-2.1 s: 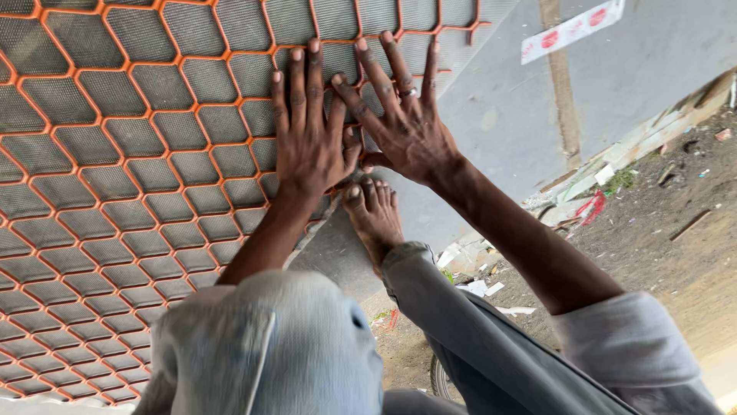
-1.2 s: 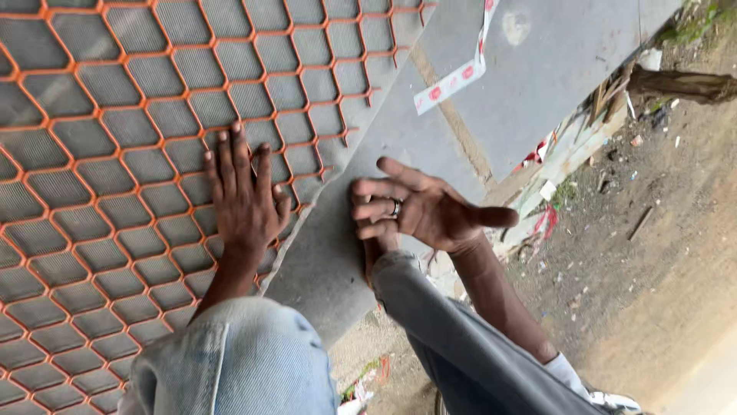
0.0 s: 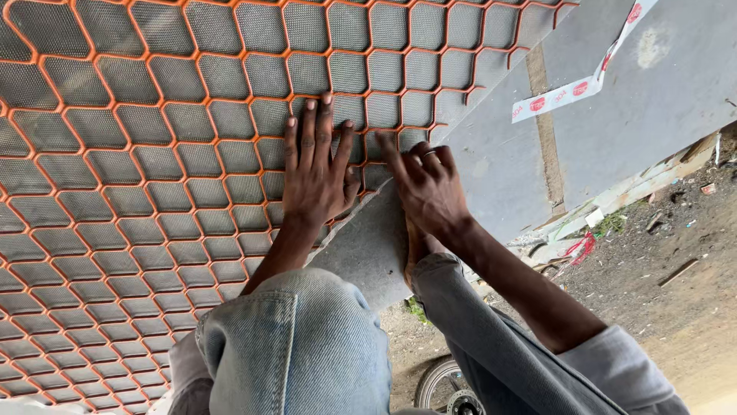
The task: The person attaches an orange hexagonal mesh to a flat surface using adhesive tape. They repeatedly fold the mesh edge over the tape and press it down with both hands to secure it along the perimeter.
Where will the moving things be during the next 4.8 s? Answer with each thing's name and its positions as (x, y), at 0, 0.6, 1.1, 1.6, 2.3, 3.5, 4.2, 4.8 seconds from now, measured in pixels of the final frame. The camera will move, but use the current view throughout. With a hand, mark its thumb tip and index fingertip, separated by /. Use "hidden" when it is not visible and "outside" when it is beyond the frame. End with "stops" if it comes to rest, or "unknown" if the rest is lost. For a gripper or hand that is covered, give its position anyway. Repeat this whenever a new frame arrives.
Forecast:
orange hexagonal mesh panel: (196, 161) (206, 163) (202, 164) (202, 158) (192, 158) (214, 118) (213, 133) (214, 125)
fine grey wire screen sheet: (213, 161) (217, 162) (213, 158) (214, 158) (205, 158) (227, 113) (225, 134) (226, 126)
left hand: (351, 163)/(345, 118) (357, 171)/(347, 130) (357, 169)/(352, 126) (370, 185)/(349, 125) (357, 169)/(342, 135) (385, 130)/(375, 82) (387, 132)/(375, 86) (383, 136)/(378, 87)
right hand: (404, 174)/(388, 139) (383, 141)/(343, 146) (376, 174)/(332, 130) (371, 197)/(323, 135) (378, 138)/(308, 100) (424, 153)/(397, 141) (410, 155)/(404, 134) (396, 102)/(395, 80)

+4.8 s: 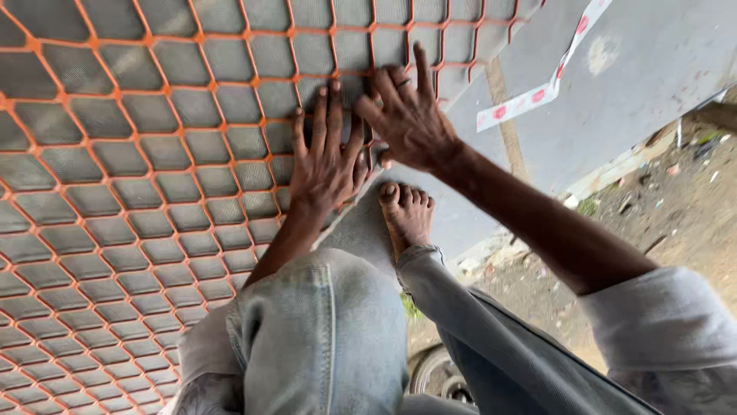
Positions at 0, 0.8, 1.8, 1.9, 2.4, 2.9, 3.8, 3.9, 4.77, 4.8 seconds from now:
orange hexagonal mesh panel: (201, 161) (192, 157) (199, 151) (206, 147) (237, 120) (250, 139) (230, 162) (222, 141) (215, 149) (214, 147)
fine grey wire screen sheet: (213, 161) (203, 157) (216, 146) (223, 142) (257, 107) (309, 80) (269, 105) (262, 83) (261, 105) (260, 103)
left hand: (365, 157)/(356, 112) (362, 150)/(355, 104) (356, 147)/(352, 97) (354, 147)/(352, 94) (348, 150)/(356, 108) (379, 167)/(376, 132) (436, 181)/(409, 150) (438, 180)/(409, 149) (392, 110)/(371, 75) (383, 99)/(360, 62)
right hand: (375, 125)/(371, 105) (394, 136)/(354, 81) (358, 155)/(348, 84) (376, 170)/(366, 98) (440, 150)/(432, 134) (467, 155)/(451, 145) outside outside (433, 147)/(422, 130) (427, 148)/(415, 131)

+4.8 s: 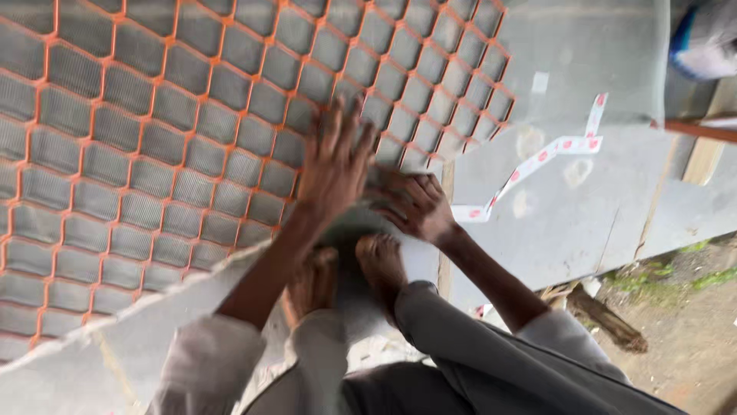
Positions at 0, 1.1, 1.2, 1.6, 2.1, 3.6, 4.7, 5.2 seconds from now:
orange hexagonal mesh panel: (219, 133) (196, 134) (197, 133) (199, 134) (207, 142) (244, 149) (261, 139) (253, 143)
fine grey wire screen sheet: (276, 121) (255, 122) (255, 121) (259, 123) (267, 131) (289, 146) (307, 135) (300, 140)
left hand: (372, 162)/(367, 130) (367, 151)/(367, 120) (367, 150)/(367, 117) (366, 151)/(367, 121) (365, 148)/(364, 123) (397, 145)/(386, 108) stops
right hand: (385, 213)/(384, 194) (367, 210)/(375, 189) (363, 209)/(375, 189) (365, 200)/(376, 179) (378, 208)/(387, 184) (400, 197)/(402, 190) (414, 189)/(416, 178) (396, 190)/(401, 183)

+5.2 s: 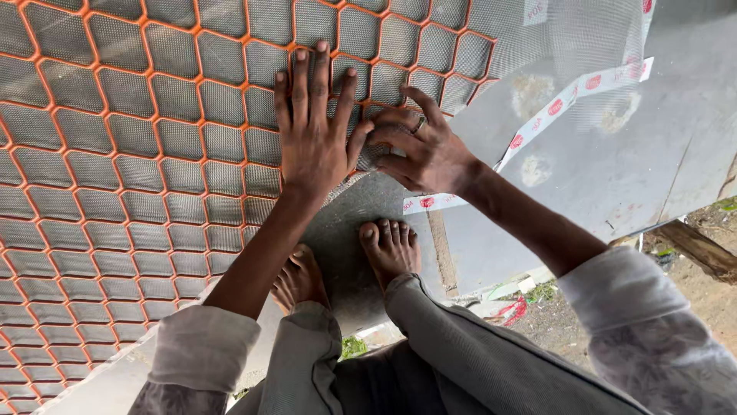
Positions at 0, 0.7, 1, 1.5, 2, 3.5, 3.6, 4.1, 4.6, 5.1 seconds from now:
orange hexagonal mesh panel: (196, 156) (181, 161) (161, 147) (157, 149) (169, 156) (171, 144) (175, 149) (166, 149) (181, 150) (196, 136)
fine grey wire screen sheet: (248, 138) (234, 141) (224, 128) (219, 133) (228, 140) (232, 130) (234, 135) (225, 135) (237, 137) (250, 125)
left hand: (371, 117)/(348, 66) (371, 97)/(350, 55) (370, 105)/(353, 60) (394, 109)/(374, 58) (391, 103)/(378, 51) (391, 110)/(385, 41) (387, 106)/(384, 43) (381, 94)/(376, 42) (389, 97)/(380, 46) (389, 93)/(382, 41)
right hand: (374, 168)/(377, 161) (378, 151)/(369, 60) (379, 157)/(379, 58) (402, 163)/(392, 153) (396, 154)/(399, 147) (394, 141)/(399, 124) (393, 130)/(397, 118) (412, 143)/(412, 131) (402, 135)/(407, 125) (414, 128)/(421, 93)

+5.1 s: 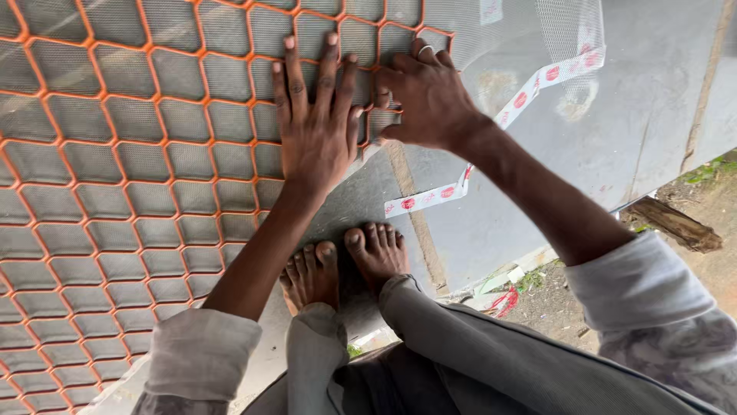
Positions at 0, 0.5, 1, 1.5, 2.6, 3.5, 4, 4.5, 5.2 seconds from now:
orange hexagonal mesh panel: (179, 167) (168, 169) (159, 169) (164, 174) (199, 172) (217, 155) (208, 156) (227, 149) (213, 150)
fine grey wire screen sheet: (230, 150) (221, 151) (215, 149) (218, 152) (255, 148) (272, 136) (263, 137) (274, 133) (262, 131)
left hand: (361, 101)/(346, 53) (359, 103)/(345, 56) (363, 99)/(348, 49) (362, 91)/(343, 44) (418, 65)/(400, 23) (401, 54)/(400, 25) (408, 51)/(400, 27) (392, 53)/(404, 16) (394, 49)/(411, 4)
right hand: (390, 132)/(391, 97) (385, 127)/(384, 82) (392, 121)/(385, 90) (376, 136)/(376, 65) (424, 130)/(433, 119) (427, 135)/(434, 119) (426, 120)/(430, 111) (425, 90)/(419, 62) (415, 123)/(428, 87)

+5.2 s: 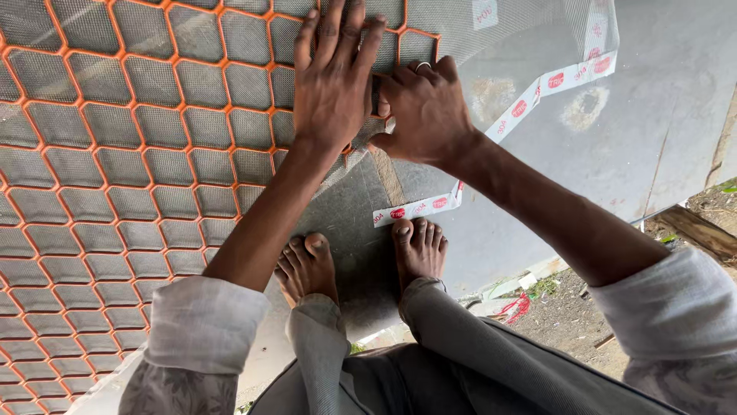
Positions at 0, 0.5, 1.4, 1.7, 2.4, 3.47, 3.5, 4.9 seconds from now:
orange hexagonal mesh panel: (167, 161) (162, 160) (161, 159) (165, 159) (182, 152) (162, 155) (162, 154) (207, 143)
fine grey wire screen sheet: (219, 144) (217, 141) (222, 139) (224, 140) (237, 137) (218, 141) (219, 140) (261, 126)
left hand: (361, 65)/(372, 23) (362, 62)/(375, 21) (367, 62)/(377, 20) (374, 58)/(377, 19) (385, 57)/(377, 27) (386, 64)/(371, 36) (387, 65)/(370, 38) (461, 86)/(416, 70)
right hand: (378, 141)/(392, 106) (376, 143)/(391, 108) (398, 132)/(409, 117) (417, 125)/(419, 115) (443, 103)/(458, 80) (473, 70)/(459, 55) (472, 71)/(458, 56) (469, 91)/(470, 78)

